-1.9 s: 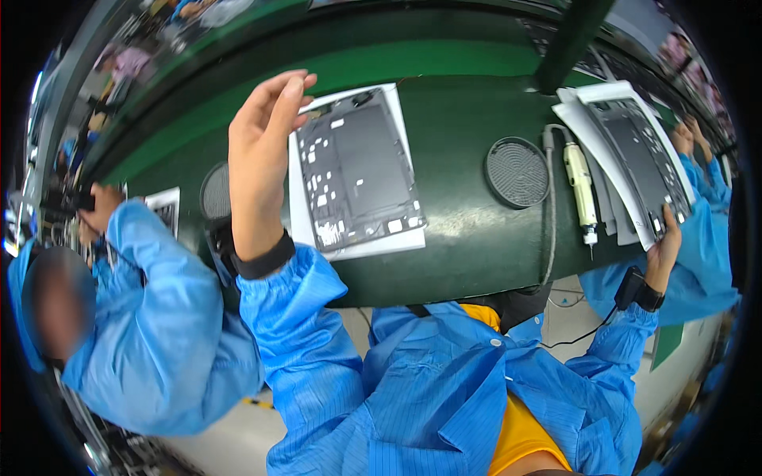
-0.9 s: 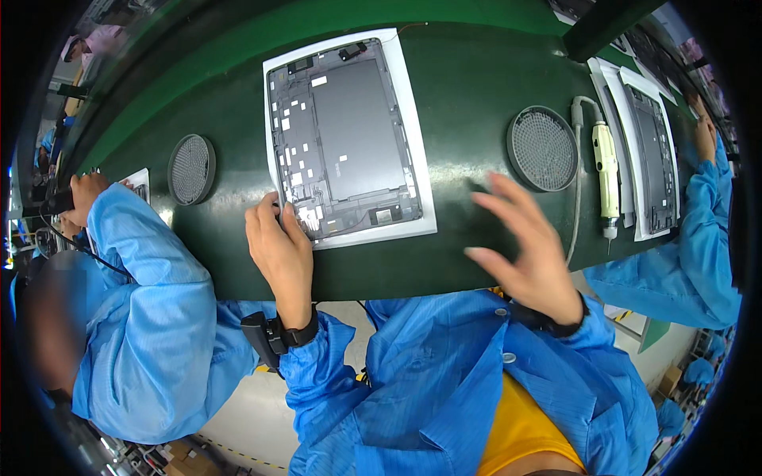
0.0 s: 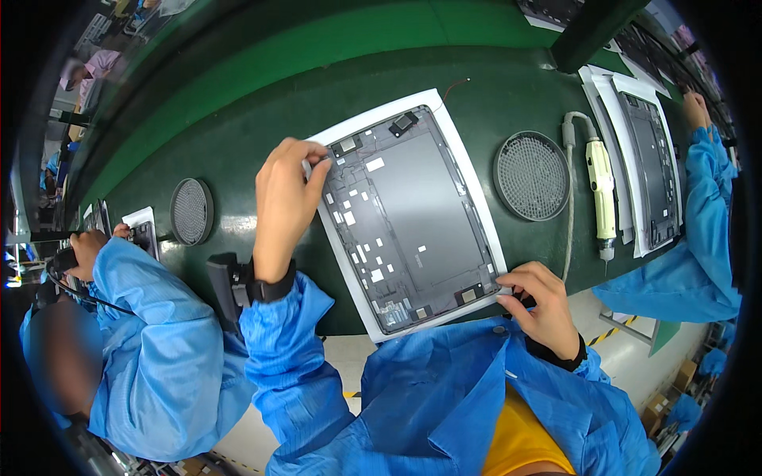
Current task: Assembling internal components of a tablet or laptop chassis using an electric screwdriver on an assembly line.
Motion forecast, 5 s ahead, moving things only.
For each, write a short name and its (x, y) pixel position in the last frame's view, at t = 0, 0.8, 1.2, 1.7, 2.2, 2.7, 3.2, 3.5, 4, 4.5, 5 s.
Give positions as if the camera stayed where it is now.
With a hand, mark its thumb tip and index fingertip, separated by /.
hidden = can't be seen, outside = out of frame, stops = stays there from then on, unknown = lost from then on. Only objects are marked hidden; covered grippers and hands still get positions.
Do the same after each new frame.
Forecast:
left hand: (327, 164)/(321, 151) (380, 126)/(371, 110) (401, 139)/(392, 115) (392, 135)/(385, 118) (390, 136)/(390, 116) (383, 141)/(390, 113) (385, 143)/(388, 114) (390, 140)/(388, 120) (389, 135)/(389, 117) (376, 122)/(378, 109) (365, 109)/(375, 103)
right hand: (502, 300)/(505, 284) (509, 277)/(512, 271) (516, 213)/(515, 190) (425, 127)/(429, 117) (436, 121)/(437, 102) (436, 117)/(438, 104) (418, 124)/(420, 115) (424, 106)/(424, 104) (450, 109)/(438, 101) (470, 84)/(461, 93) (467, 106)/(463, 96)

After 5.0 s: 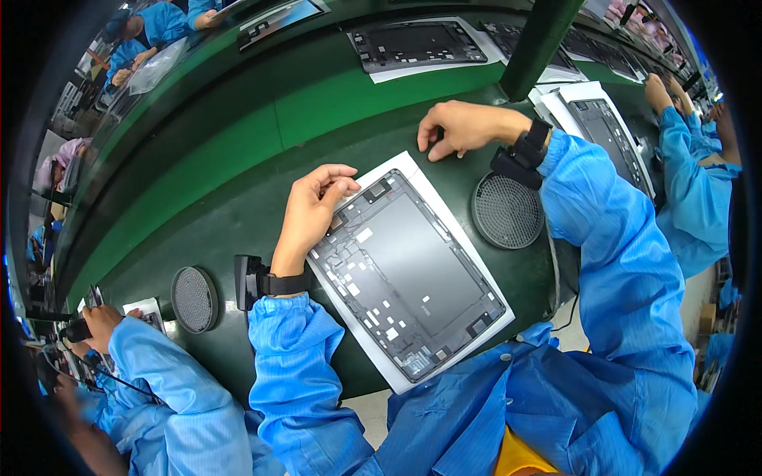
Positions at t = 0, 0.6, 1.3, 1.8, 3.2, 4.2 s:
small black speaker module with wire: (377, 190) (377, 190) (362, 196) (362, 198) (361, 202) (364, 195)
left hand: (346, 181)/(353, 173) (352, 185)/(355, 175) (344, 183)/(350, 171) (344, 183)/(350, 171) (345, 192)/(347, 183) (364, 204)/(354, 187)
right hand: (436, 159)/(430, 150) (395, 190)/(393, 178) (395, 189)/(390, 181) (382, 197)/(382, 186) (395, 187)/(397, 184) (392, 185)/(396, 175)

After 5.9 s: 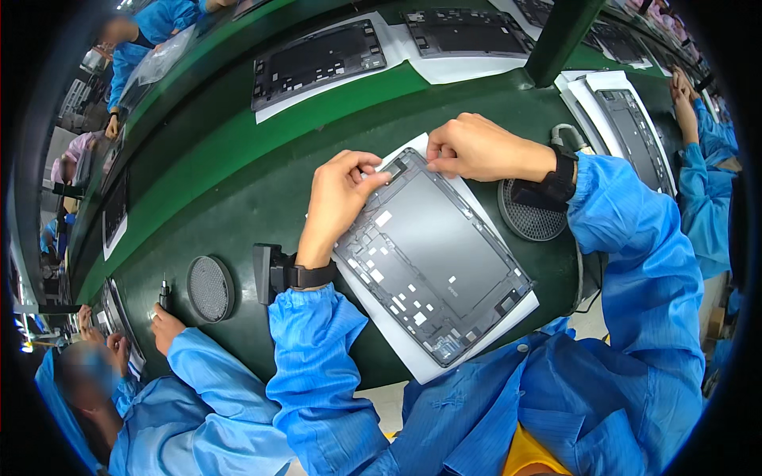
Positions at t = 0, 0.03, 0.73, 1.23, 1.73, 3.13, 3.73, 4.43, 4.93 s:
grey tablet chassis on white sheet: (429, 256) (429, 255) (432, 254) (420, 256) (415, 260) (420, 255) (419, 252) (446, 251) (583, 197)
small black speaker module with wire: (392, 171) (392, 171) (401, 168) (389, 169) (384, 168) hidden (440, 217) (447, 256) (447, 256)
left hand: (382, 176)/(378, 161) (378, 172)/(376, 160) (368, 169)/(370, 161) (345, 187)/(337, 186) (345, 187)/(334, 191) (353, 205)/(344, 182) (344, 194)/(331, 196) (331, 171)/(340, 168) (537, 73)/(529, 82)
right hand: (439, 168)/(441, 160) (440, 168)/(442, 160) (446, 159)/(449, 159) (454, 172)/(454, 168) (460, 184)/(453, 175) (596, 148)/(589, 150) (529, 226)/(521, 218) (566, 278)/(541, 235) (654, 260)/(646, 234)

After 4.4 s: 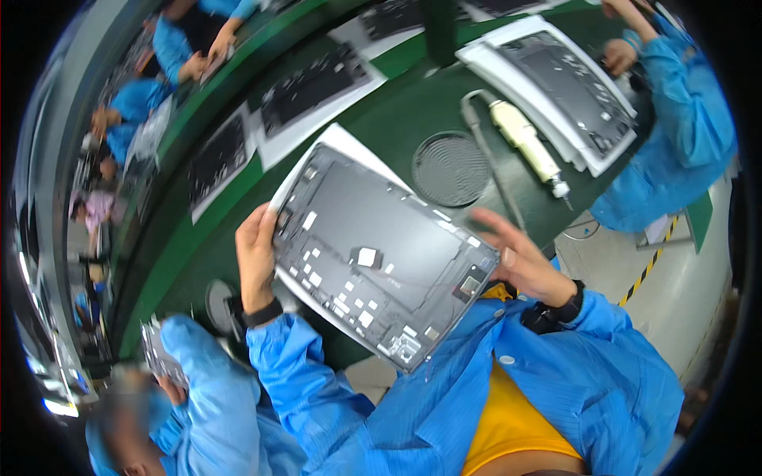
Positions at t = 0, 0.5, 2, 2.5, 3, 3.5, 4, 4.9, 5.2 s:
grey tablet chassis on white sheet: (379, 253) (492, 163) (584, 90) (582, 83) stops
grey tablet chassis on white sheet: (218, 161) (218, 161) (218, 161) (170, 201) (169, 198) (161, 168) (222, 147) (240, 99) (305, 54)
grey tablet chassis on white sheet: (312, 86) (312, 86) (312, 86) (312, 86) (261, 126) (263, 129) hidden hidden hidden
left hand: (270, 212)/(281, 207) (387, 70)/(394, 79) (222, 198)/(221, 201) (186, 214)/(175, 220) (192, 233)/(191, 232) (212, 163)/(211, 164) (302, 144)/(291, 145) (202, 179)/(210, 178) (253, 105)/(261, 108)
right hand: (500, 251)/(474, 215) (615, 200)/(598, 173) (611, 82)/(614, 75) (618, 107)/(612, 93) (309, 109)/(334, 108) (310, 122)/(321, 108) (306, 102)/(311, 105) (267, 83)/(288, 79) (349, 29)/(362, 30)

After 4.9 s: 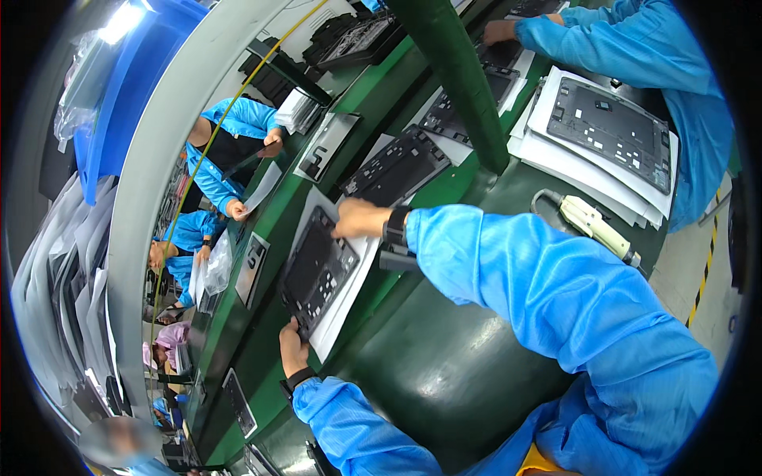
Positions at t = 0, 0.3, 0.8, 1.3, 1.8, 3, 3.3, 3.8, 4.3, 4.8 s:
grey tablet chassis on white sheet: (612, 131) (612, 131) (612, 131) (612, 131) (612, 131) (619, 131) (626, 134) (640, 128) (654, 80) (630, 67)
grey tablet chassis on white sheet: (318, 271) (361, 202) (363, 206) (348, 219) (329, 267) (340, 244) (368, 230) (424, 195) (519, 75) hidden
left hand: (293, 318)/(301, 316) (322, 244)/(330, 245) (324, 238)/(330, 244) (335, 264)/(326, 253) (311, 302)/(318, 300) (304, 327)/(319, 310) (323, 335)/(341, 309) (380, 318)/(396, 292) (499, 185)/(491, 151) outside
right hand: (333, 236)/(350, 223) (386, 153)/(398, 147) (390, 164)/(398, 161) (381, 183)/(380, 177) (445, 233)/(448, 219) (610, 172)/(619, 158) (611, 166)/(613, 165) (611, 165)/(612, 163) (625, 88)/(627, 88) (631, 32)/(619, 25)

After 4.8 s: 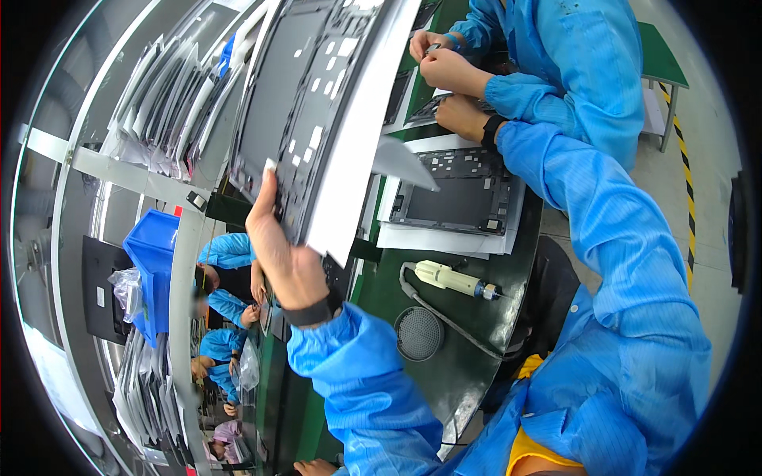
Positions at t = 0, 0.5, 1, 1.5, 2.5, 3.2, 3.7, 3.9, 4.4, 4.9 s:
grey tablet chassis on white sheet: (431, 112) (422, 117) (412, 123) (399, 132) (399, 132) (399, 132) (399, 132) hidden hidden hidden
grey tablet chassis on white sheet: (304, 107) (357, 121) (408, 153) (442, 175) (439, 182) stops
grey tablet chassis on white sheet: (328, 261) (328, 261) (328, 261) (328, 261) (339, 296) (349, 373) (426, 424) (431, 421) (418, 417) (425, 399)
left hand: (266, 170)/(280, 160) (310, 174)/(318, 166) (347, 184)/(353, 178) (404, 177)/(395, 177) (328, 333)/(323, 342) (321, 420)/(325, 414) outside outside (411, 446)/(408, 454) (390, 420)/(386, 423)
right hand: (433, 58)/(421, 61) (438, 115)/(442, 114) (507, 88)/(490, 96) (502, 166)/(500, 159) (465, 306)/(454, 277) (425, 378)/(413, 353) (455, 390)/(438, 377) (454, 388)/(439, 373) (399, 365)/(391, 366) (408, 321)/(382, 308)

